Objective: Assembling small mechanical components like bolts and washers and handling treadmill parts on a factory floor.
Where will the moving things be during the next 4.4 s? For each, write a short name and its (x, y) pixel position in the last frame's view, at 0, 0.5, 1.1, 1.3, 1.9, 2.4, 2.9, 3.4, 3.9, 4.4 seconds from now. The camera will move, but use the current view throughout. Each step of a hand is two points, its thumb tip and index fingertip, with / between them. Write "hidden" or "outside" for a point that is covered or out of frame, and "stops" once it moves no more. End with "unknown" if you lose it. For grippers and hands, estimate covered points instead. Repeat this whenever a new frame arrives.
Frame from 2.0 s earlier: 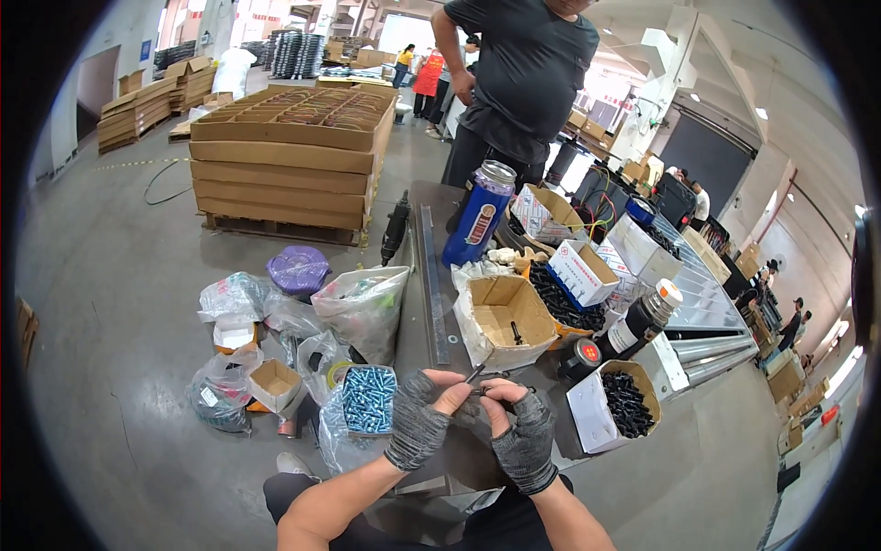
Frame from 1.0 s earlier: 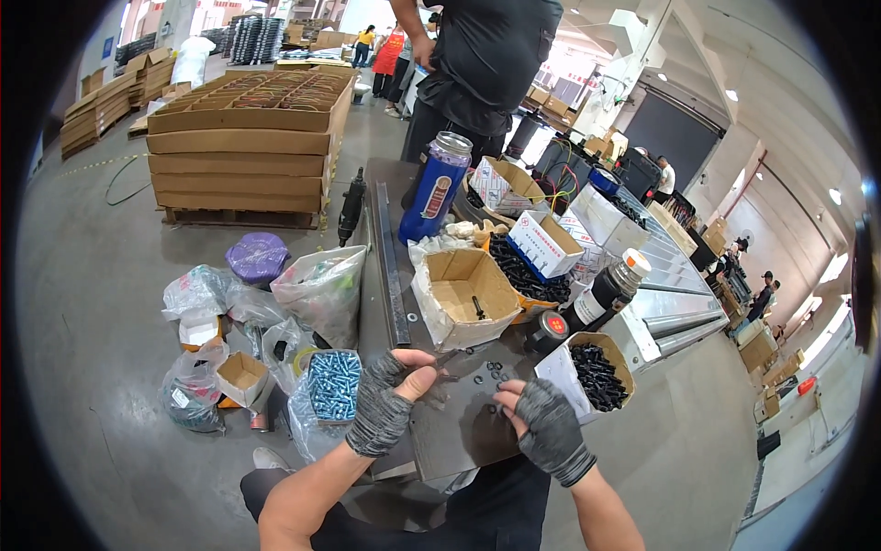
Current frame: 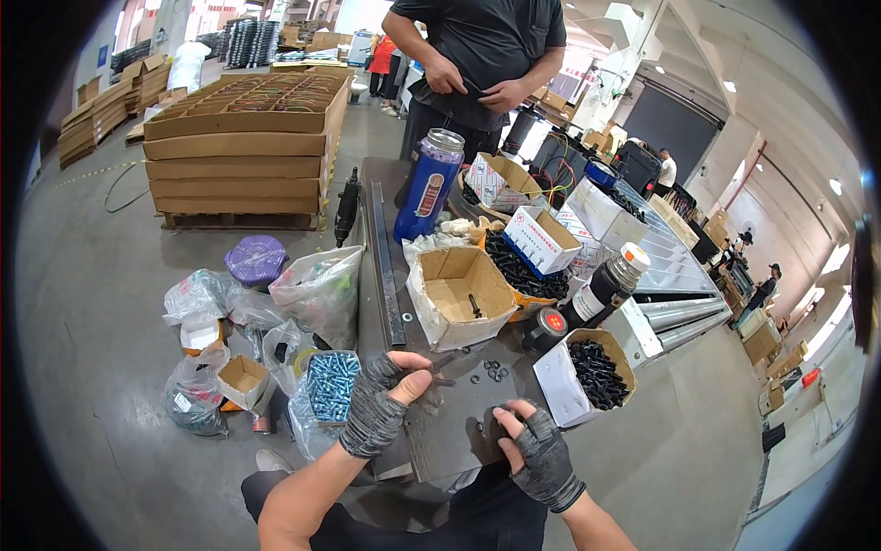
bunch of black bolts: (440, 371) (439, 372) (451, 379) (450, 375) (445, 370) (434, 367) (421, 377) (477, 425) (625, 377) hidden
small metal washer: (479, 427) (487, 444) (471, 362) (459, 361) hidden hidden hidden hidden hidden hidden
left hand: (427, 373)/(425, 365) (425, 374)/(424, 366) (431, 383)/(431, 372) (437, 380)/(435, 371) (430, 375)/(429, 368) (422, 369)/(418, 363) (411, 385)/(405, 374) (464, 432)/(466, 400) (469, 429)/(480, 419) (469, 432)/(479, 424)
right hand: (496, 447)/(495, 414) (489, 469)/(487, 451) (484, 363)/(475, 356) (466, 371)/(461, 355) (465, 372)/(467, 358) (452, 361)/(456, 345) (442, 378)/(444, 350) (513, 425)/(512, 402) (632, 387)/(635, 376) (618, 404)/(617, 395)

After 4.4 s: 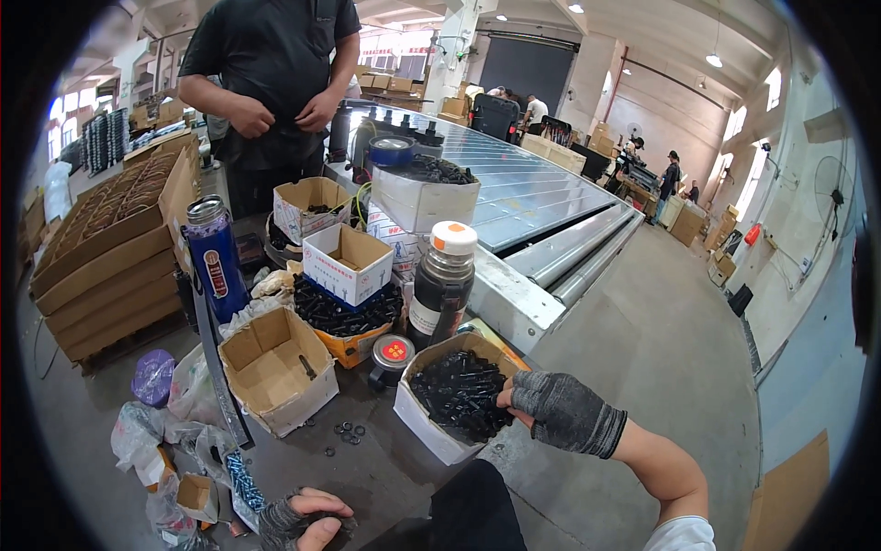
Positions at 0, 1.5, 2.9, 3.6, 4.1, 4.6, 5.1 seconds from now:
bunch of black bolts: hidden (302, 366) hidden (305, 470) (305, 461) (292, 456) (308, 461)
left hand: (334, 518)/(340, 507) (278, 396)/(302, 362) (296, 427)/(294, 407) (307, 477)/(301, 466) (301, 470)/(294, 458) (281, 461)/(278, 449) (300, 469)/(294, 457)
right hand: (514, 415)/(508, 407) (344, 468)/(329, 447) (366, 446)/(348, 432) (357, 452)/(359, 446) (324, 458)/(323, 453) (333, 437)/(333, 426) (340, 445)/(340, 434)

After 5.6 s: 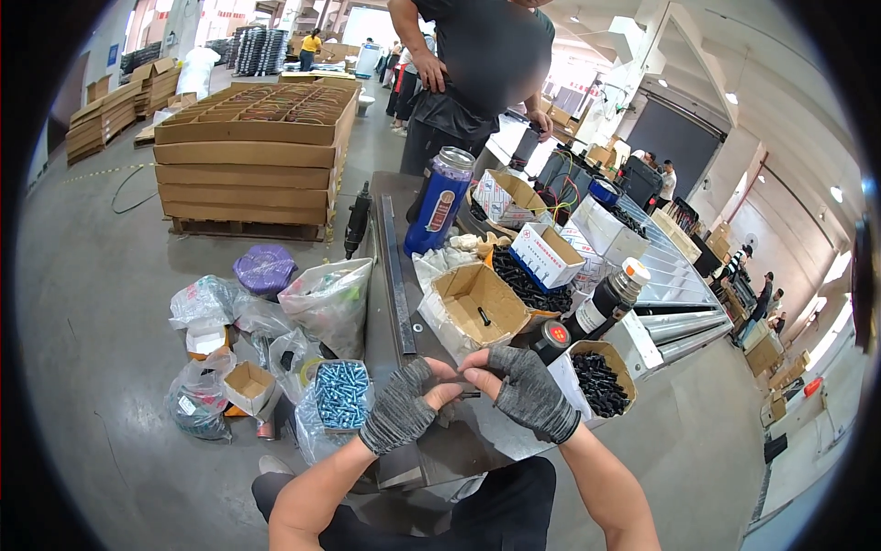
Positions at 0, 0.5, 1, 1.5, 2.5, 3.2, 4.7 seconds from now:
right hand: (471, 377)/(466, 372) (511, 406)/(509, 390) (519, 402)/(518, 393) (510, 400)/(516, 389) (481, 370)/(479, 364) (502, 390)/(507, 375) (487, 419)/(485, 411)

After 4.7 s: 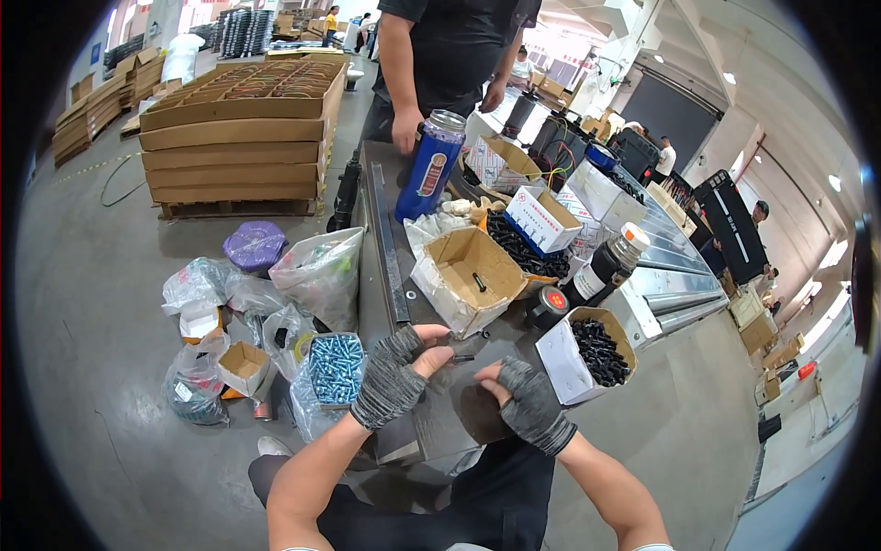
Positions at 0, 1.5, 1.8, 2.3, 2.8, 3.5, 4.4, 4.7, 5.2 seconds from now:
bunch of black bolts: (458, 355) (397, 326) hidden hidden hidden (373, 333) (460, 389) (470, 398) (477, 397)
small silver washer: hidden hidden (534, 441) (534, 441) hidden hidden (545, 415) (529, 398) (499, 377)
small black washer: hidden (507, 522) hidden hidden hidden (597, 459) (546, 423) (528, 399) (479, 383)
left hand: (447, 353)/(446, 335) (403, 323)/(396, 311) (404, 321)/(394, 307) (347, 308)/(339, 294) (341, 305)/(332, 291) (374, 334)/(371, 316) (450, 386)/(451, 368) (463, 395)/(464, 379) (471, 403)/(474, 382)
right hand: (486, 390)/(484, 381) (502, 539)/(516, 531) (478, 546)/(480, 543) (485, 488)/(489, 486) (490, 464)/(490, 464) (600, 461)/(607, 461) (563, 419)/(567, 406) (548, 408)/(546, 393) (507, 388)/(518, 383)

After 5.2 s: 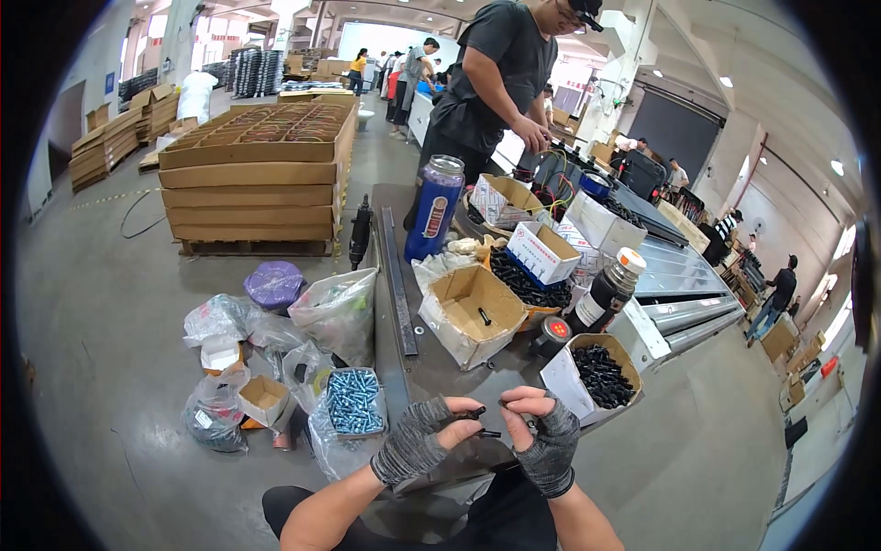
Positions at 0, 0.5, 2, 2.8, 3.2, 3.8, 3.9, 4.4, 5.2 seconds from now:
bunch of black bolts: (478, 422) (480, 418) (480, 416) (481, 407) (489, 403) (458, 419) hidden hidden hidden
small silver washer: (502, 404) (493, 406) (488, 401) (473, 407) (486, 407) hidden hidden hidden hidden
left hand: (472, 427)/(476, 408) (474, 421)/(476, 404) (479, 425)/(472, 406) (460, 401)/(453, 389) (455, 399)/(464, 384) (430, 390)/(442, 377) (405, 379)/(418, 365) (438, 336)/(455, 333) (424, 353)/(433, 339)
right hand: (505, 412)/(515, 407) (501, 408)/(497, 394) (494, 404)/(492, 393) (483, 415)/(486, 399) (498, 404)/(493, 393) (461, 425)/(456, 413) (454, 422)/(449, 410) (446, 402)/(446, 396) (456, 394)/(456, 389)

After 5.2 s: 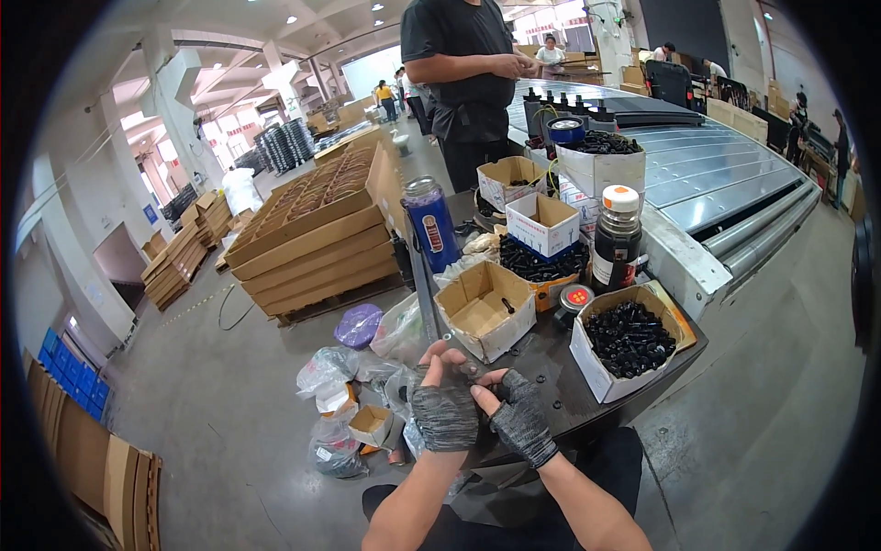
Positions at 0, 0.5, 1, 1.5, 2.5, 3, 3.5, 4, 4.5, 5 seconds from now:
bunch of black bolts: hidden hidden hidden hidden hidden (457, 398) (471, 391) (550, 335) hidden hidden
left hand: (433, 359)/(442, 344) (433, 361)/(444, 342) (446, 354)/(433, 322) (469, 376)/(467, 369) (462, 402)/(474, 387) (451, 402)/(451, 398) (467, 388)/(468, 383) (535, 332)/(540, 324) (597, 360)/(602, 352) (561, 336)/(562, 326)
right hand: (475, 388)/(480, 383) (474, 385)/(478, 381) (472, 383)/(474, 380) (476, 385)/(476, 375) (467, 399)/(478, 353) (462, 402)/(468, 364) (471, 391)/(467, 370) (491, 400)/(491, 374) (462, 433)/(456, 417) (487, 455)/(482, 433)

